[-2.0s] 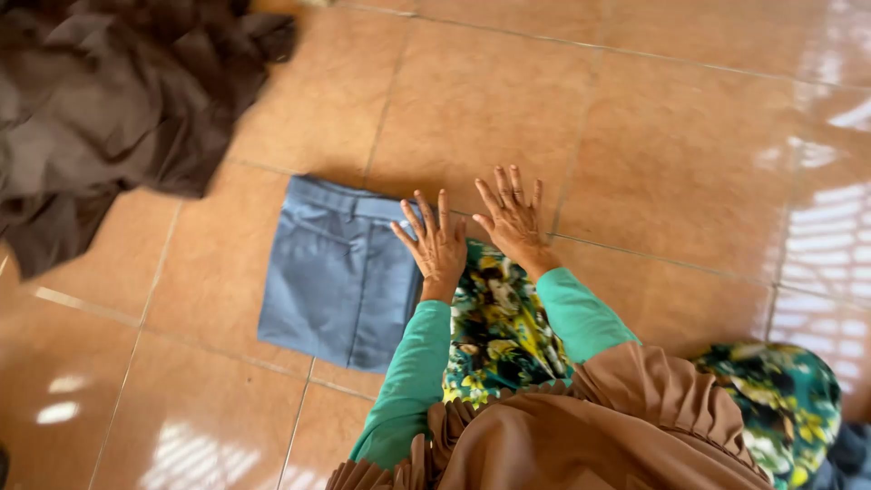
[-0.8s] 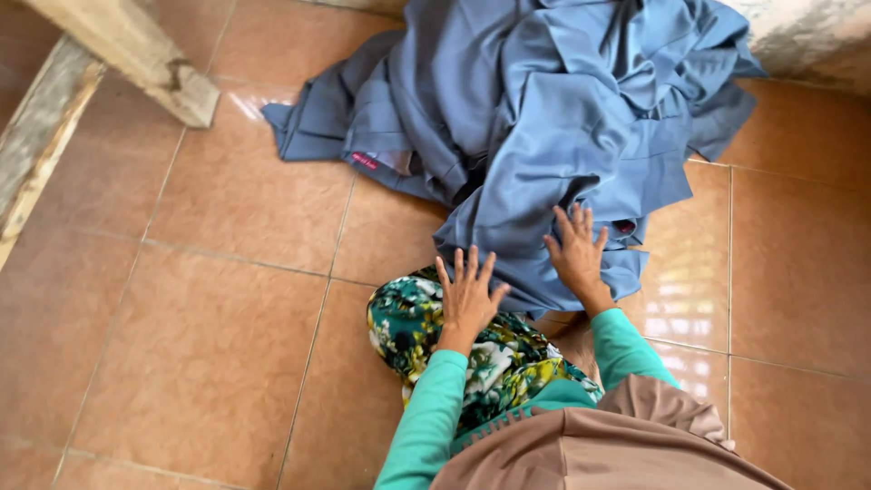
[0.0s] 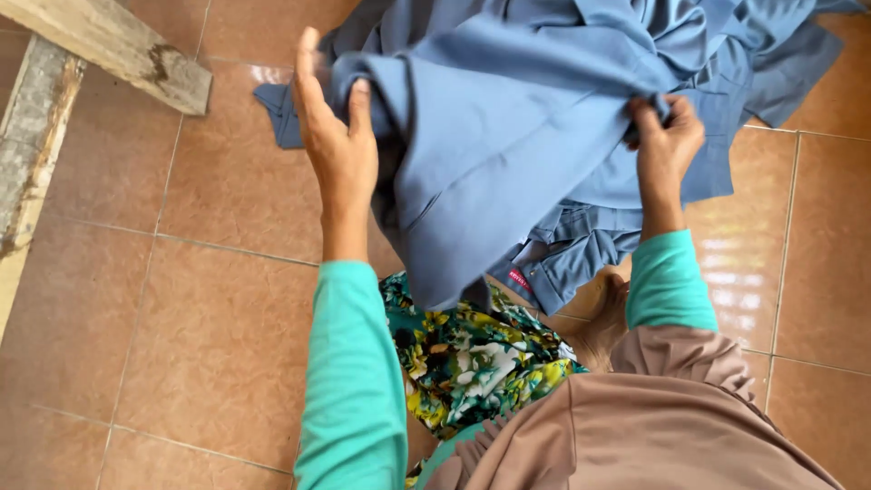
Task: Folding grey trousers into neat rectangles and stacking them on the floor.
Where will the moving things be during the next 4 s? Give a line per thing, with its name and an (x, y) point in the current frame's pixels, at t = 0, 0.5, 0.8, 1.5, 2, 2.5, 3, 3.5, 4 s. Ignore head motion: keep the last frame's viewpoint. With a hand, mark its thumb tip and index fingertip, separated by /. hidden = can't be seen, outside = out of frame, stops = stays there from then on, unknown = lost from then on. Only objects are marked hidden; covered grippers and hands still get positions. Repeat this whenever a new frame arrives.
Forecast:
grey trousers: (510, 143) (544, 143) (527, 146) (496, 117) (491, 138) (477, 160) (473, 162) (471, 202) (399, 245)
left hand: (357, 79)/(306, 36) (392, 261)/(378, 249) (386, 254)/(358, 239) (385, 225)/(383, 222) (257, 279)/(290, 269) (267, 266)/(240, 246) (312, 280)/(313, 275) (280, 348)/(287, 337) (242, 413)/(266, 416)
right hand: (637, 102)/(647, 111) (482, 279)/(441, 257) (438, 241)/(438, 240) (360, 68)/(348, 70) (310, 156)/(317, 161) (264, 109)/(246, 94) (295, 282)/(282, 275) (316, 337)/(285, 334) (307, 387)/(287, 394)

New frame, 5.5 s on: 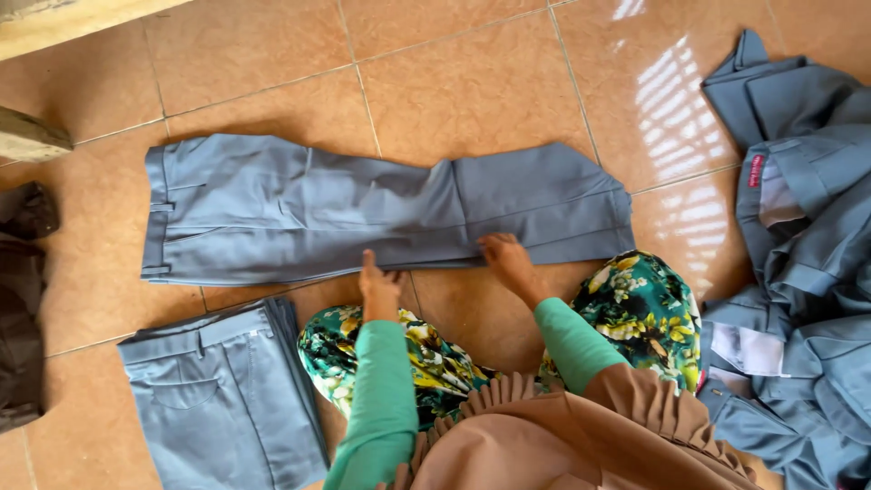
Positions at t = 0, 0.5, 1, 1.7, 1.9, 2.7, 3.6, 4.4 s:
grey trousers: (381, 211) (392, 214) (395, 208) (392, 212) (388, 208) (391, 202) (459, 202) (428, 215)
left hand: (368, 249)/(370, 261) (410, 243)/(413, 257) (416, 238)/(416, 252) (418, 243)/(416, 251) (418, 232)/(419, 246) (400, 243)/(404, 248) (543, 246)/(539, 220) (438, 230)/(427, 220)
right hand: (483, 248)/(480, 244) (589, 223)/(593, 227) (604, 194)/(625, 186) (618, 228)/(635, 211) (604, 219)/(628, 223) (617, 208)/(634, 193) (733, 158)/(741, 137) (570, 221)/(578, 204)

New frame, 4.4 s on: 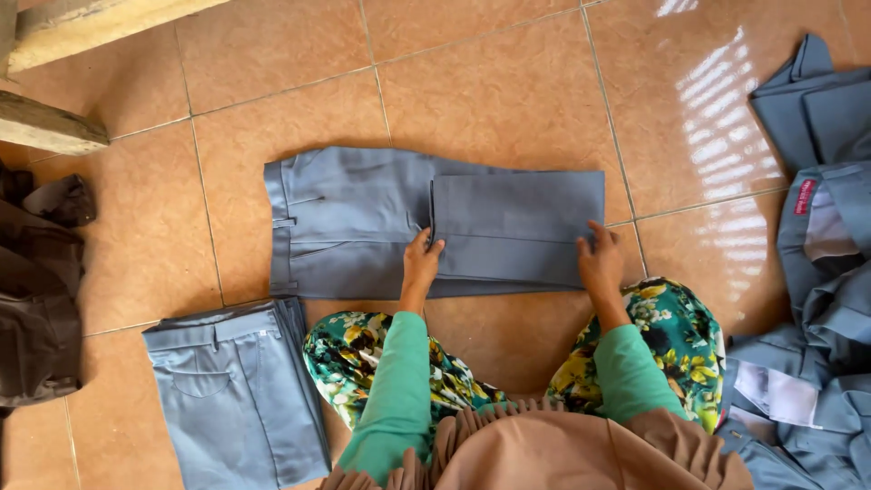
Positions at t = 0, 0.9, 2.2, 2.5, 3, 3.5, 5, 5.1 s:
grey trousers: (435, 225) (507, 236) (485, 236) (489, 233) (490, 233) (487, 233) (503, 257) (493, 266)
left hand: (444, 240)/(434, 228) (574, 277)/(570, 254) (442, 232)/(423, 209) (448, 214)/(437, 189) (475, 214)/(460, 188) (473, 215)/(458, 188) (456, 286)/(427, 284) (447, 294)/(424, 296)
right hand: (581, 240)/(591, 223) (581, 233)/(596, 203) (535, 218)/(554, 192) (531, 198)/(536, 175) (526, 183)/(532, 176) (569, 145)/(569, 135) (524, 344)/(531, 282) (535, 327)/(533, 276)

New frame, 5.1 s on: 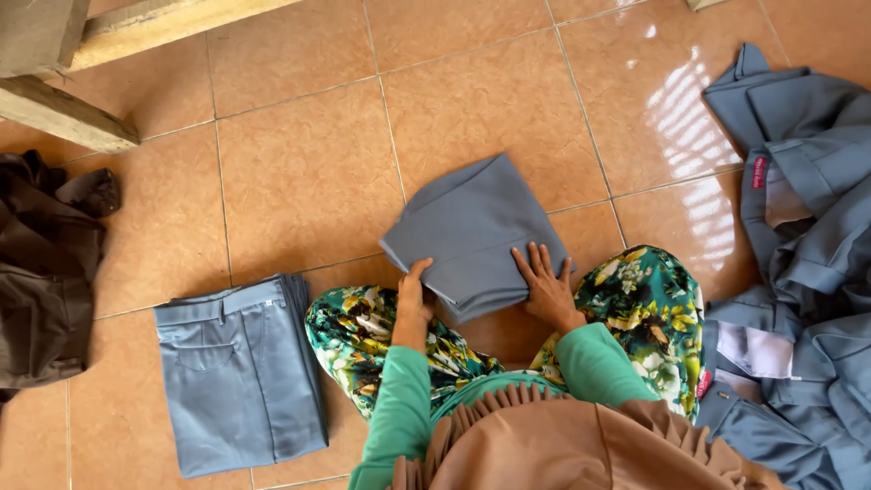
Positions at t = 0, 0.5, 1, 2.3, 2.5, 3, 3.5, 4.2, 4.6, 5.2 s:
grey trousers: (476, 238) (441, 230) (457, 230) (179, 353) (228, 378) (235, 378) stops
left hand: (433, 256)/(414, 270) (437, 196)/(429, 185) (489, 278)/(491, 321) (194, 424)/(172, 427) (245, 444)/(222, 471) (272, 439)/(250, 466) (253, 433)/(197, 457) (278, 306)/(246, 298) (331, 262)/(301, 245) (494, 228)/(480, 201)
right hand: (518, 300)/(514, 250) (493, 283)/(511, 256) (507, 278)/(516, 265) (206, 261)/(208, 228) (259, 314)/(264, 280) (257, 316)/(259, 285) (262, 310)/(241, 286) (286, 296)/(269, 266) (351, 261)/(342, 230) (499, 231)/(514, 202)

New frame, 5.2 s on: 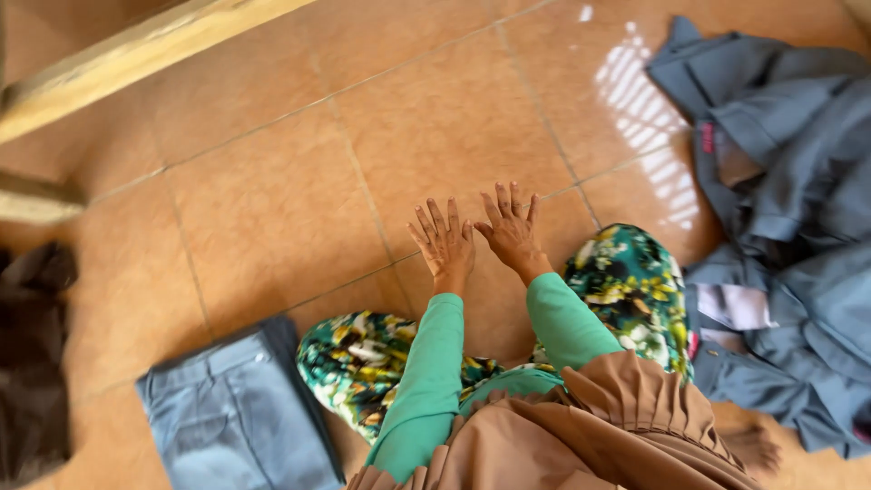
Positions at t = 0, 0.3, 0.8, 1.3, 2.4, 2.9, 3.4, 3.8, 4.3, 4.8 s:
grey trousers: hidden outside outside outside outside (824, 239) (768, 233) (750, 215) (669, 228) (506, 191)
left hand: (469, 223)/(451, 199) (588, 212)/(581, 182) (722, 298)/(726, 269) (741, 307)/(725, 241) (612, 201)/(597, 200) (548, 204)/(546, 195) (552, 207)/(541, 212) (529, 177)/(512, 183) (466, 196)/(446, 206) (314, 258)/(304, 267)
right hand: (474, 225)/(484, 195) (592, 211)/(618, 187) (747, 292)/(784, 288) (792, 227)/(802, 227) (822, 231)/(831, 219) (692, 143)/(706, 131) (612, 191)/(622, 190) (569, 194)/(561, 196) (520, 230)/(518, 225) (429, 249)/(426, 252)

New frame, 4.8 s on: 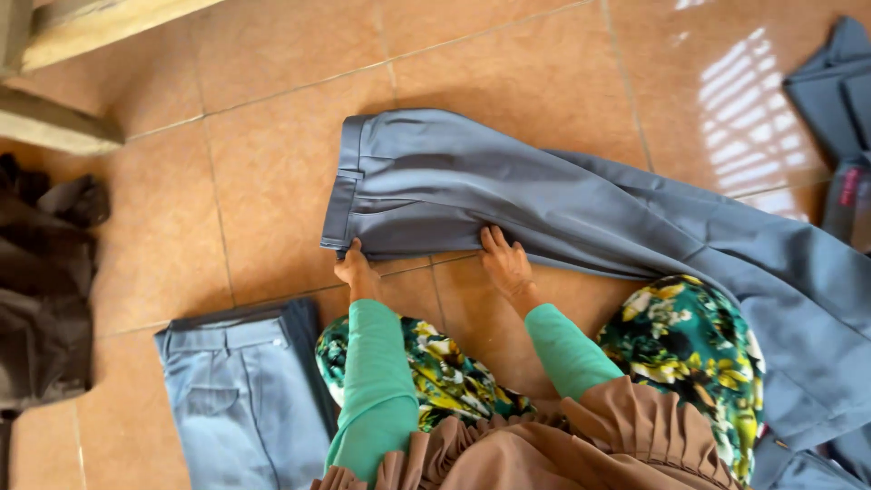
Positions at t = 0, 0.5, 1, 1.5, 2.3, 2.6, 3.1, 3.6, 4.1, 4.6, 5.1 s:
grey trousers: (599, 211) (562, 211) (545, 219) (534, 244) (479, 230) (445, 232) (447, 230) (471, 222) (473, 217) (445, 251) (451, 243)
left hand: (361, 235)/(349, 241) (379, 271)/(395, 266) (372, 272)/(375, 267) (370, 271)/(371, 284) (347, 256)/(349, 254) (336, 263)/(312, 296) (496, 287)/(482, 255) (442, 241)/(444, 233) (361, 226)/(368, 204) (417, 263)/(408, 254) (454, 204)/(453, 199)
right hand: (486, 251)/(483, 252) (515, 218)/(505, 219) (511, 178)/(505, 189) (495, 217)/(492, 227) (567, 264)/(565, 269) (567, 248)/(550, 256) (669, 243)/(717, 232) (740, 224)/(772, 198) (722, 151)/(755, 117) (671, 224)/(676, 209) (653, 194)/(659, 189)

